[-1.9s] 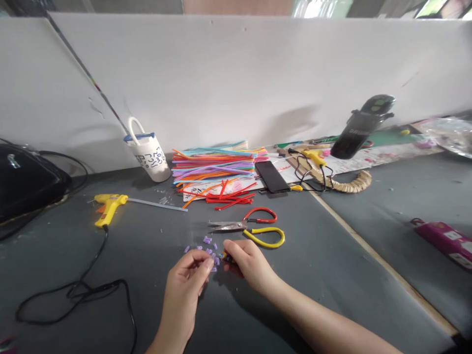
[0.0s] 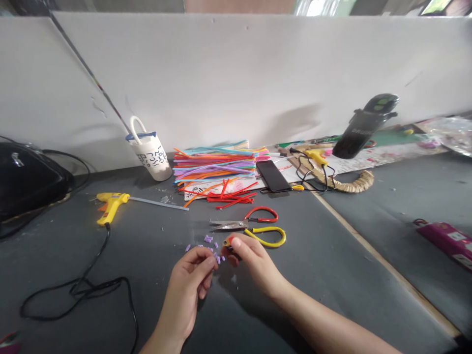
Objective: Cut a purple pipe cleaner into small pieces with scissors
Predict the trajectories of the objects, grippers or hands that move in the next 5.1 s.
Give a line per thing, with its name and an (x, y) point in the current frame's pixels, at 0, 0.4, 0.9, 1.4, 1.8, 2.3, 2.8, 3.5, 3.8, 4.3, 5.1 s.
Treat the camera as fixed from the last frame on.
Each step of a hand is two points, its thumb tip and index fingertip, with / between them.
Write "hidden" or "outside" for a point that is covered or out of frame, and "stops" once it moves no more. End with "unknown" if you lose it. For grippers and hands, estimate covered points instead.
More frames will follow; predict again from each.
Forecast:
lighter with red button: (231, 245) (228, 256) (228, 257) (228, 256) (230, 254) (233, 246) (232, 246) (229, 255) stops
right hand: (227, 239)/(227, 258) (225, 237)/(226, 266) (224, 239)/(226, 266) (224, 238)/(227, 267) (227, 234)/(229, 263) (220, 254)/(224, 258) (230, 232)/(228, 258) (226, 237)/(228, 265) (226, 238)/(229, 266) (228, 238)/(229, 265) (225, 241)/(228, 269)

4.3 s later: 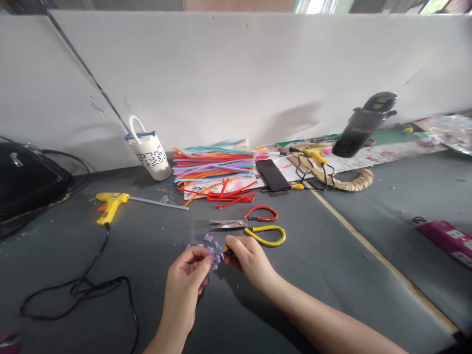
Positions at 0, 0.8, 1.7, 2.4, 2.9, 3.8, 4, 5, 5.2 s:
lighter with red button: (229, 254) (227, 257) (228, 256) (230, 250) (232, 245) (233, 247) (232, 243) (230, 256) (230, 254)
left hand: (214, 255)/(210, 260) (214, 255)/(210, 260) (213, 259)/(212, 267) (214, 257)/(212, 264) (215, 257)/(215, 262) (218, 258)/(219, 266) (217, 259)/(215, 265) (215, 257)/(216, 261) (215, 258)/(216, 259)
right hand: (227, 237)/(228, 264) (225, 240)/(228, 268) (224, 240)/(228, 267) (226, 237)/(230, 262) (219, 252)/(221, 256) (219, 255)/(222, 259) (225, 244)/(223, 256) (227, 238)/(228, 265) (227, 239)/(227, 263)

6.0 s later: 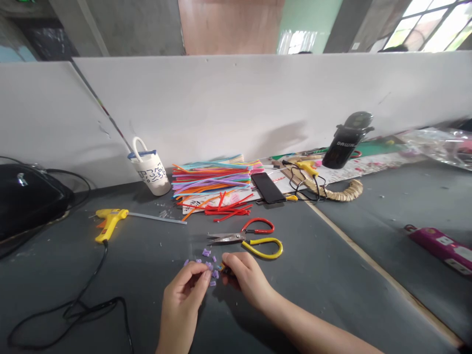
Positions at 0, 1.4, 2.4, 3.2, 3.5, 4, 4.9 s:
lighter with red button: (226, 269) (231, 256) (228, 263) (225, 264) (224, 266) (223, 267) (226, 257)
right hand: (224, 255)/(226, 282) (217, 266)/(220, 270) (226, 247)/(229, 274) (224, 248)/(227, 274) (222, 250)/(225, 276) (222, 251)/(225, 279) (213, 266)/(220, 269)

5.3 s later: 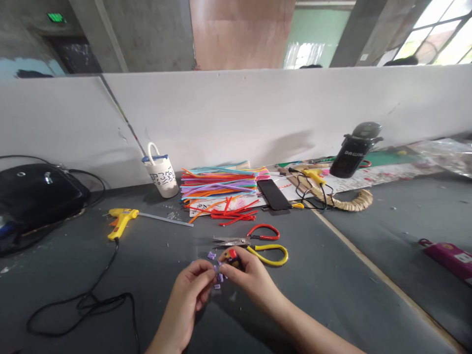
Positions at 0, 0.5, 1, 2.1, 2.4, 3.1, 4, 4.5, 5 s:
lighter with red button: (232, 256) (240, 248) (237, 250) (221, 265) (232, 264) (235, 269) (235, 274) (236, 270) (229, 271)
small purple pipe cleaner piece: (217, 268) (190, 262) (196, 259) stops
left hand: (211, 267)/(213, 274) (184, 258)/(191, 259) (184, 261)/(190, 258) (197, 263)/(204, 253) (213, 268)/(217, 270) (218, 269)/(216, 275) (219, 275)/(215, 282) (220, 274)/(218, 282) (215, 270)/(214, 273)
right hand: (222, 266)/(224, 264) (231, 255)/(230, 256) (231, 257)/(229, 259) (224, 267)/(218, 264) (225, 262)/(220, 265) (226, 270)/(222, 272) (226, 274)/(222, 277) (227, 272)/(225, 276) (228, 255)/(235, 277)

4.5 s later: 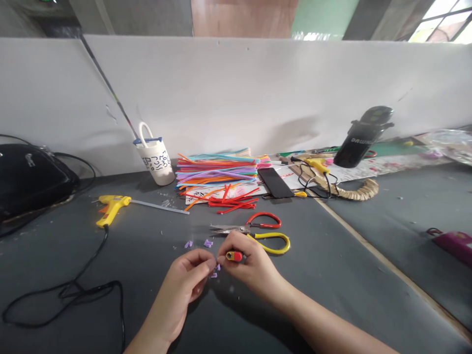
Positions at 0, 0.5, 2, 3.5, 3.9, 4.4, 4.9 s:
small purple pipe cleaner piece: (218, 264) (212, 256) stops
left hand: (217, 261)/(214, 269) (211, 256)/(209, 260) (213, 256)/(210, 268) stops
right hand: (224, 259)/(222, 263) (226, 240)/(233, 264) (223, 238)/(230, 273) (225, 242)/(231, 273) (225, 239)/(231, 273) (226, 239)/(232, 272) (225, 243)/(230, 274)

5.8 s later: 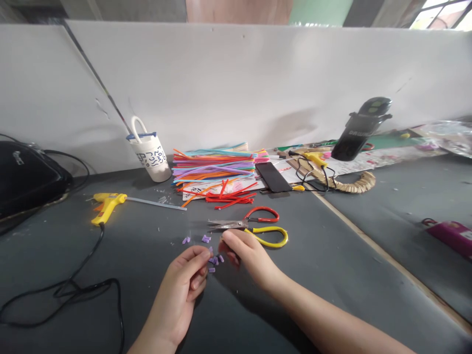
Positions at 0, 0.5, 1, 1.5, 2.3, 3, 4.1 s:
lighter with red button: (229, 249) (235, 243) (234, 240) (234, 240) (227, 251) (225, 253) (233, 243)
right hand: (221, 234)/(225, 255) (218, 251)/(222, 257) (216, 250)/(220, 255) (223, 238)/(221, 255) (225, 234)/(228, 264) (223, 237)/(228, 269) (218, 252)/(223, 258)

